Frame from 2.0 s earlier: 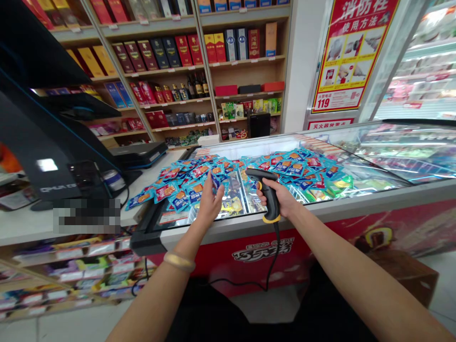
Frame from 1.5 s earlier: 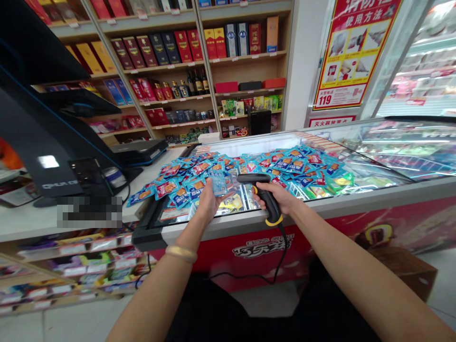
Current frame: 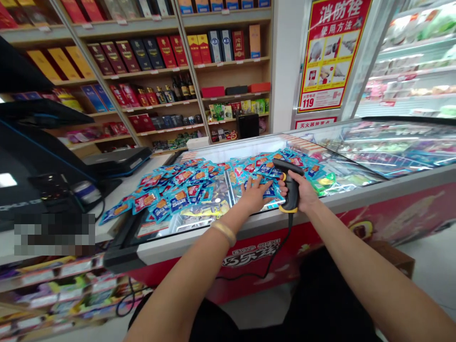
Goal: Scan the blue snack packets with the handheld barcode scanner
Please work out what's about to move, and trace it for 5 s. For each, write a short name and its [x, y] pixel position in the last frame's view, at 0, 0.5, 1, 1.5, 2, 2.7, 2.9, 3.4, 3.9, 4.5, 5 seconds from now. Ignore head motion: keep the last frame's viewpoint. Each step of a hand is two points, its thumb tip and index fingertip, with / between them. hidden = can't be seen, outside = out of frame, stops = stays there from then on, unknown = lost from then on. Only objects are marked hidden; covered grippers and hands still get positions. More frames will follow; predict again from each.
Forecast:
black and yellow barcode scanner: [291, 182] [291, 182] [260, 190] [250, 195] [247, 200] [248, 203] [248, 203] [254, 198] [297, 178] [299, 177] [287, 180]
blue snack packet: hidden hidden hidden hidden [193, 194] [208, 198] [209, 198] [214, 184] hidden hidden hidden
left hand: [273, 198]/[271, 181] [274, 197]/[267, 178] [198, 194]/[182, 180] [191, 202]/[172, 188] [186, 189]/[200, 182] [206, 191]/[217, 188] [206, 191]/[216, 187] [215, 191]/[217, 180] [277, 196]/[266, 173] [277, 193]/[264, 166] [228, 186]/[220, 167]
right hand: [285, 171]/[283, 177] [286, 171]/[284, 176] [254, 178]/[253, 185] [242, 184]/[242, 192] [236, 190]/[236, 198] [236, 195]/[236, 202] [235, 195]/[237, 202] [244, 187]/[243, 194] [292, 168]/[289, 173] [295, 167]/[292, 172] [283, 170]/[281, 175]

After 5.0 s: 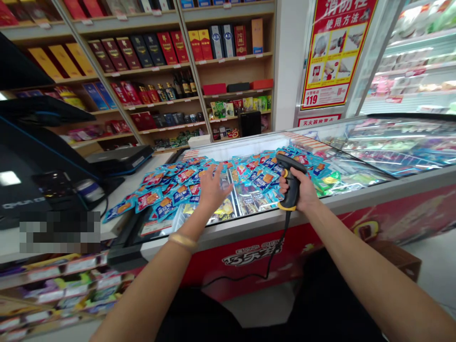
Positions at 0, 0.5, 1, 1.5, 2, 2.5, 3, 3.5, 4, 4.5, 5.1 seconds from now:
black and yellow barcode scanner: [292, 179] [261, 190] [260, 191] [256, 198] [257, 197] [295, 173] [309, 167] [309, 166] [273, 181] [271, 185] [271, 186]
blue snack packet: hidden hidden [194, 185] [217, 188] [218, 188] [252, 169] hidden hidden hidden hidden hidden
left hand: [231, 185]/[223, 165] [193, 200]/[186, 187] [194, 190]/[195, 184] [216, 193]/[216, 190] [217, 194]/[216, 186] [254, 171]/[258, 162] [286, 179]/[278, 161] [277, 177]/[266, 156] [198, 177]/[189, 165] [184, 169]/[190, 164] [196, 195]/[188, 184]
right hand: [288, 168]/[285, 173] [254, 179]/[253, 185] [252, 181]/[251, 187] [245, 187]/[246, 196] [246, 187]/[246, 194] [290, 162]/[287, 168] [307, 157]/[304, 162] [308, 156]/[304, 162] [268, 171]/[266, 177] [265, 175]/[264, 181] [264, 175]/[263, 182]

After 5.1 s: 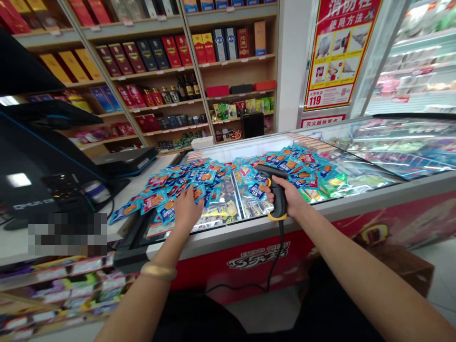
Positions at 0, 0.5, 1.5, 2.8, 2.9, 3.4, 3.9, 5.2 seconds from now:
black and yellow barcode scanner: [277, 188] [263, 194] [259, 197] [297, 165] [295, 165] [250, 170] [239, 169] [243, 171]
blue snack packet: hidden [207, 190] [217, 193] hidden hidden hidden hidden hidden
left hand: [200, 196]/[193, 186] [209, 196]/[206, 187] [219, 197]/[221, 186] [270, 189]/[259, 163] [256, 193]/[246, 166] [180, 213]/[161, 192] [182, 201]/[169, 185] [201, 159]/[202, 162]
right hand: [270, 177]/[269, 183] [255, 183]/[254, 190] [250, 184]/[248, 191] [293, 154]/[291, 160] [291, 154]/[289, 160] [243, 160]/[243, 166] [233, 161]/[232, 166] [237, 163]/[236, 169]

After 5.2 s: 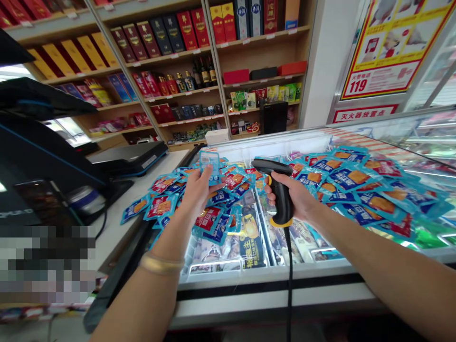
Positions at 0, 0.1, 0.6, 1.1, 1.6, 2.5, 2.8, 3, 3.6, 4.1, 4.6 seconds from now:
black and yellow barcode scanner: [279, 187] [279, 187] [276, 194] [276, 197] [324, 167] [311, 174] [281, 174] [288, 181] [288, 187] [288, 188] [302, 173]
blue snack packet: [209, 166] [217, 172] [234, 179] [234, 179] [272, 170] hidden hidden hidden hidden hidden hidden
blue snack packet: hidden hidden hidden hidden hidden [242, 179] [239, 181] [231, 164] [242, 176] [243, 177] [251, 169]
left hand: [217, 165]/[219, 167] [224, 170]/[225, 171] [240, 183]/[242, 185] [241, 183]/[242, 185] [275, 169]/[274, 165] [246, 186]/[237, 167] [243, 186]/[238, 171] [238, 169]/[233, 162] [234, 164]/[246, 173] [238, 163]/[247, 175] [252, 164]/[254, 165]
right hand: [269, 174]/[267, 182] [269, 174]/[267, 183] [265, 180]/[262, 189] [263, 181]/[262, 191] [315, 151]/[312, 160] [302, 157]/[300, 166] [274, 160]/[273, 169] [277, 167]/[276, 177] [277, 172]/[273, 182] [274, 174]/[273, 185] [293, 157]/[289, 167]

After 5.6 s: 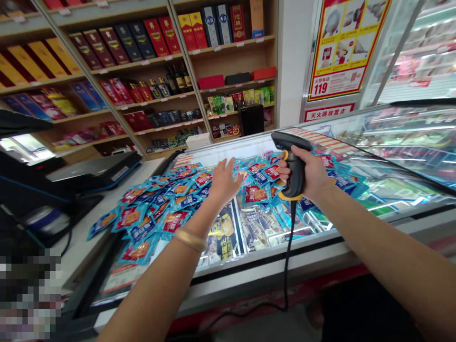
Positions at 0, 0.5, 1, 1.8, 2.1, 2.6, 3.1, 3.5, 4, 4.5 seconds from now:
black and yellow barcode scanner: [295, 162] [250, 179] [251, 181] [249, 182] [246, 188] [245, 193] [246, 191] [289, 162] [325, 158] [280, 157]
blue snack packet: hidden hidden hidden [200, 168] [202, 170] [204, 171] [206, 169] [246, 159] [286, 167] hidden
left hand: [242, 174]/[234, 159] [211, 183]/[206, 177] [211, 182]/[204, 173] [197, 169]/[203, 173] [202, 169]/[206, 176] [201, 172]/[206, 180] [202, 172]/[208, 179] [239, 168]/[242, 158] [289, 178]/[282, 163] [223, 178]/[217, 164]
right hand: [289, 146]/[285, 155] [240, 165]/[241, 174] [242, 169]/[242, 178] [240, 170]/[239, 179] [235, 177]/[236, 186] [232, 183]/[235, 191] [233, 178]/[236, 187] [282, 148]/[281, 156] [321, 142]/[316, 151] [273, 139]/[270, 151]

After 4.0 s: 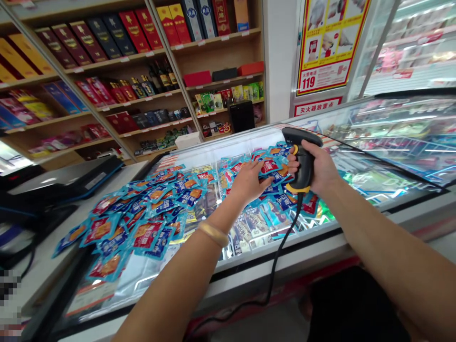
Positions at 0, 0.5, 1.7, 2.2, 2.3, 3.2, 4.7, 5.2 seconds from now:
black and yellow barcode scanner: [304, 157] [256, 158] [227, 189] [228, 190] [227, 190] [303, 159] [229, 189] [228, 189]
blue snack packet: hidden [206, 179] [193, 177] [196, 179] [196, 179] hidden hidden hidden
blue snack packet: hidden hidden hidden hidden hidden hidden [204, 194] [188, 175]
left hand: [272, 178]/[265, 162] [205, 181]/[199, 167] [183, 174]/[190, 186] [187, 175]/[193, 186] [188, 175]/[193, 187] [267, 162]/[263, 152] [208, 203]/[200, 184] [181, 175]/[189, 176]
right hand: [299, 140]/[295, 150] [247, 140]/[246, 152] [216, 176]/[216, 186] [215, 176]/[215, 186] [215, 177]/[216, 186] [297, 142]/[293, 150] [219, 176]/[219, 186] [217, 175]/[218, 187]

